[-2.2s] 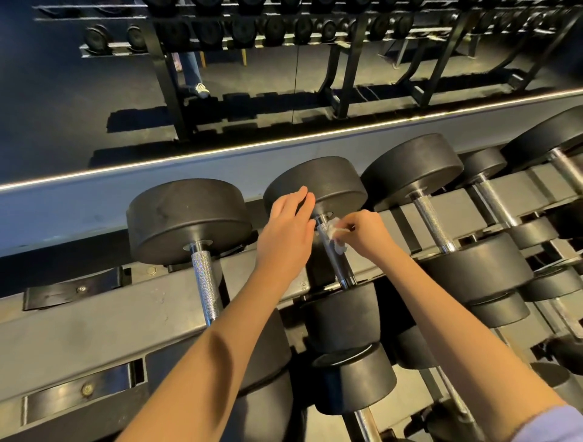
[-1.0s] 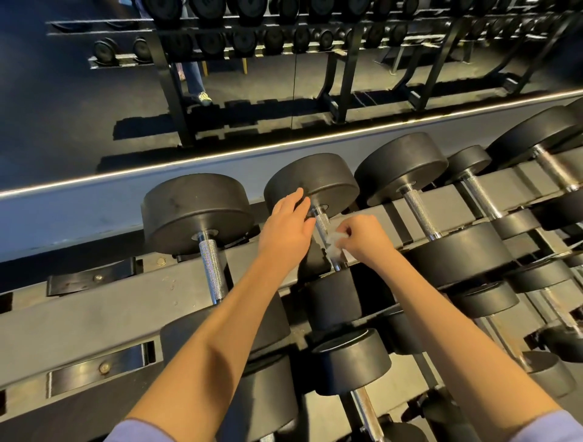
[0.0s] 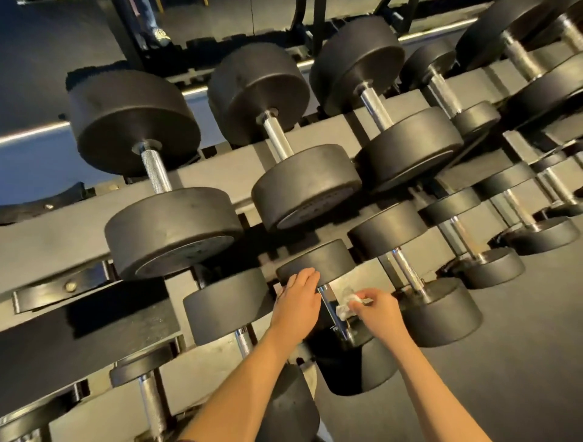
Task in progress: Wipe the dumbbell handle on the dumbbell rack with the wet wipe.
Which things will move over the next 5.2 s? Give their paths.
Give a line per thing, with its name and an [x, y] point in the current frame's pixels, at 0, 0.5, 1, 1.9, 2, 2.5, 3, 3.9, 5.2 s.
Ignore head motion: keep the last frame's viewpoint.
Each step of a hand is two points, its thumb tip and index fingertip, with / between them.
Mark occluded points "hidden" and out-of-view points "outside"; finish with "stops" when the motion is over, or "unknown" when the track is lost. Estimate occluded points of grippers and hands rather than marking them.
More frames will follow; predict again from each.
crumpled white wet wipe: [347, 305] [332, 298] [328, 291] [339, 310] [334, 297] [335, 301] [342, 321] [326, 307] [332, 315]
left hand: [318, 287]/[318, 264] [317, 298]/[314, 266] [316, 297]/[312, 270] [316, 295]/[310, 270] [316, 296]/[310, 271] [316, 295]/[309, 269] [316, 296]/[310, 270] [322, 303]/[325, 302] [327, 308]/[331, 314]
right hand: [351, 302]/[353, 302] [336, 296]/[333, 290] [333, 287]/[330, 286] [342, 309]/[338, 309] [336, 297]/[333, 295] [339, 298]/[335, 297] [343, 322]/[342, 317] [349, 306]/[343, 299] [362, 320]/[357, 327]

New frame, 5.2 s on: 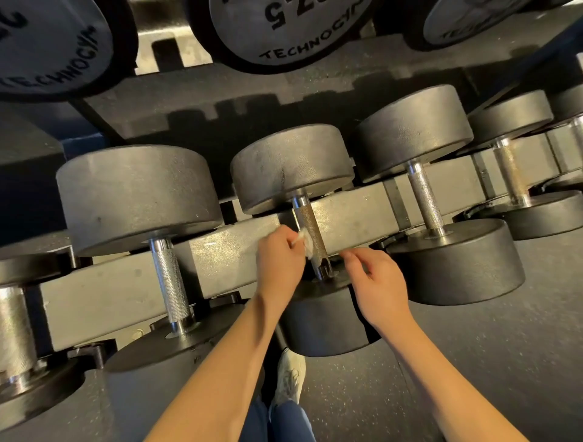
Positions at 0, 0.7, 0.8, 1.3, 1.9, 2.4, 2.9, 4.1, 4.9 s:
crumpled white wet wipe: [306, 242] [329, 238] [325, 245] [315, 241] [311, 235] [309, 221] [326, 253] [421, 174] [421, 178]
left hand: [299, 232]/[304, 241] [305, 227]/[316, 221] [284, 209]/[288, 185] [281, 202]/[277, 167] [277, 204]/[275, 169] [280, 202]/[276, 170] [307, 194]/[312, 175] [413, 169]/[411, 136] [410, 169]/[407, 137]
right hand: [349, 253]/[339, 264] [331, 242]/[332, 235] [326, 246]/[331, 239] [315, 246]/[312, 235] [311, 237]/[318, 235] [309, 222]/[313, 223] [329, 253]/[331, 247] [428, 173]/[429, 172] [425, 176]/[429, 179]

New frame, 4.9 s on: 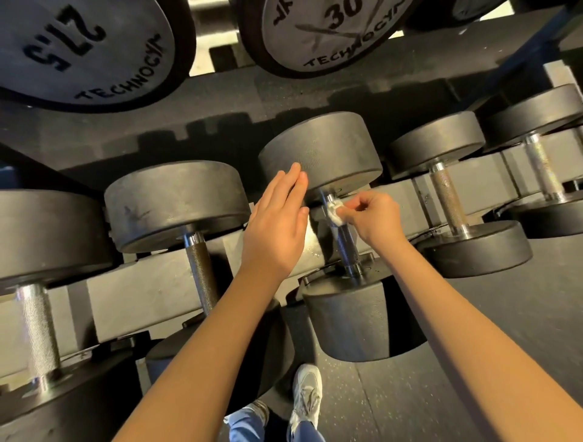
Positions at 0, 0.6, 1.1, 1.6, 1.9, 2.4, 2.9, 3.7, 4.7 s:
crumpled white wet wipe: [333, 211] [347, 246] [345, 233] [335, 200] [350, 245] [340, 222] [346, 235] [330, 241] [343, 252]
left hand: [301, 205]/[299, 170] [302, 205]/[299, 168] [303, 206]/[298, 167] [304, 208]/[299, 167] [305, 208]/[299, 166] [303, 208]/[300, 167] [338, 238]/[337, 227] [328, 233]/[327, 237] [341, 241]/[340, 244]
right hand: [338, 208]/[341, 211] [350, 247]/[354, 245] [349, 236]/[353, 234] [344, 197]/[341, 199] [352, 245]/[356, 245] [345, 222]/[350, 224] [354, 231]/[353, 228] [390, 253]/[378, 256] [387, 255]/[379, 251]

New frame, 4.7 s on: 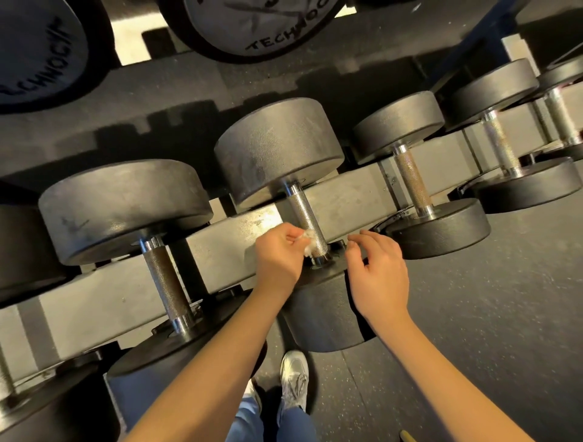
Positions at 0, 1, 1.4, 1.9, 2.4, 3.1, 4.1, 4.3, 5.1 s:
crumpled white wet wipe: [312, 243] [315, 247] [318, 220] [310, 211] [313, 217] [320, 252] outside outside outside
left hand: [309, 232]/[308, 235] [315, 243]/[313, 241] [312, 208]/[313, 201] [272, 177]/[273, 155] [276, 181]/[275, 154] [279, 181]/[278, 147] outside outside outside
right hand: [353, 244]/[347, 240] [343, 241]/[337, 243] [319, 214]/[310, 210] [310, 214]/[313, 214] [308, 219]/[314, 220] [320, 250]/[323, 247] outside outside outside

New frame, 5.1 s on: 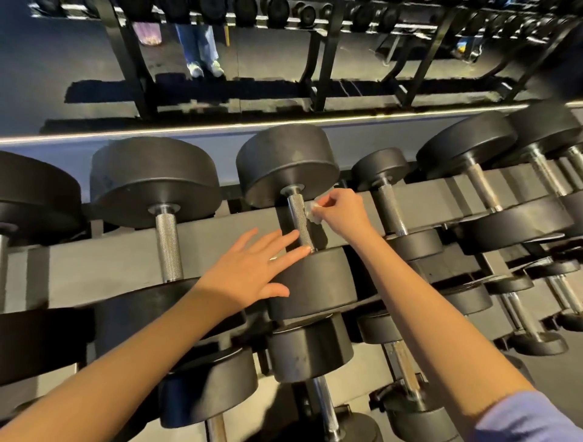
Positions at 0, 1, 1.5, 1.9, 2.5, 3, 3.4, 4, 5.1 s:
crumpled white wet wipe: [312, 211] [298, 192] [300, 208] [305, 223] [304, 220] [297, 200] [295, 193] [305, 238] [285, 195]
left hand: [286, 294]/[303, 243] [275, 206]/[268, 165] [276, 206]/[269, 165] [276, 206]/[269, 165] [276, 205]/[269, 165] [276, 205]/[269, 166] [276, 204]/[270, 166] [276, 203]/[271, 165] [285, 192]/[286, 202]
right hand: [315, 208]/[316, 209] [298, 187]/[301, 190] [301, 212]/[306, 213] [308, 227]/[309, 224] [306, 223]/[309, 223] [296, 197]/[299, 197] [293, 188]/[296, 189] [310, 235]/[308, 234] [331, 222]/[323, 227]

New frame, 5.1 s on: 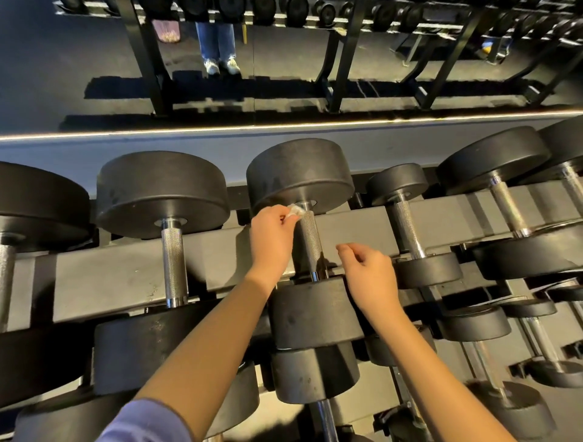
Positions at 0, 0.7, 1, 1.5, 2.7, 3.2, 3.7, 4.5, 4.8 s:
crumpled white wet wipe: [295, 211] [309, 229] [303, 230] [312, 254] [315, 232] [312, 213] [316, 228] [371, 237] [422, 240]
left hand: [295, 208]/[296, 219] [307, 228]/[307, 233] [299, 227]/[301, 231] [310, 252]/[306, 253] [290, 199]/[288, 169] [286, 197]/[288, 167] [287, 197]/[289, 166] [355, 241]/[349, 223] [403, 254]/[393, 227]
right hand: [343, 244]/[334, 247] [344, 249]/[337, 261] [345, 248]/[337, 262] [345, 250]/[341, 264] [318, 236]/[320, 233] [314, 209]/[313, 214] [315, 225]/[316, 229] [372, 239]/[376, 238] [421, 233]/[427, 237]

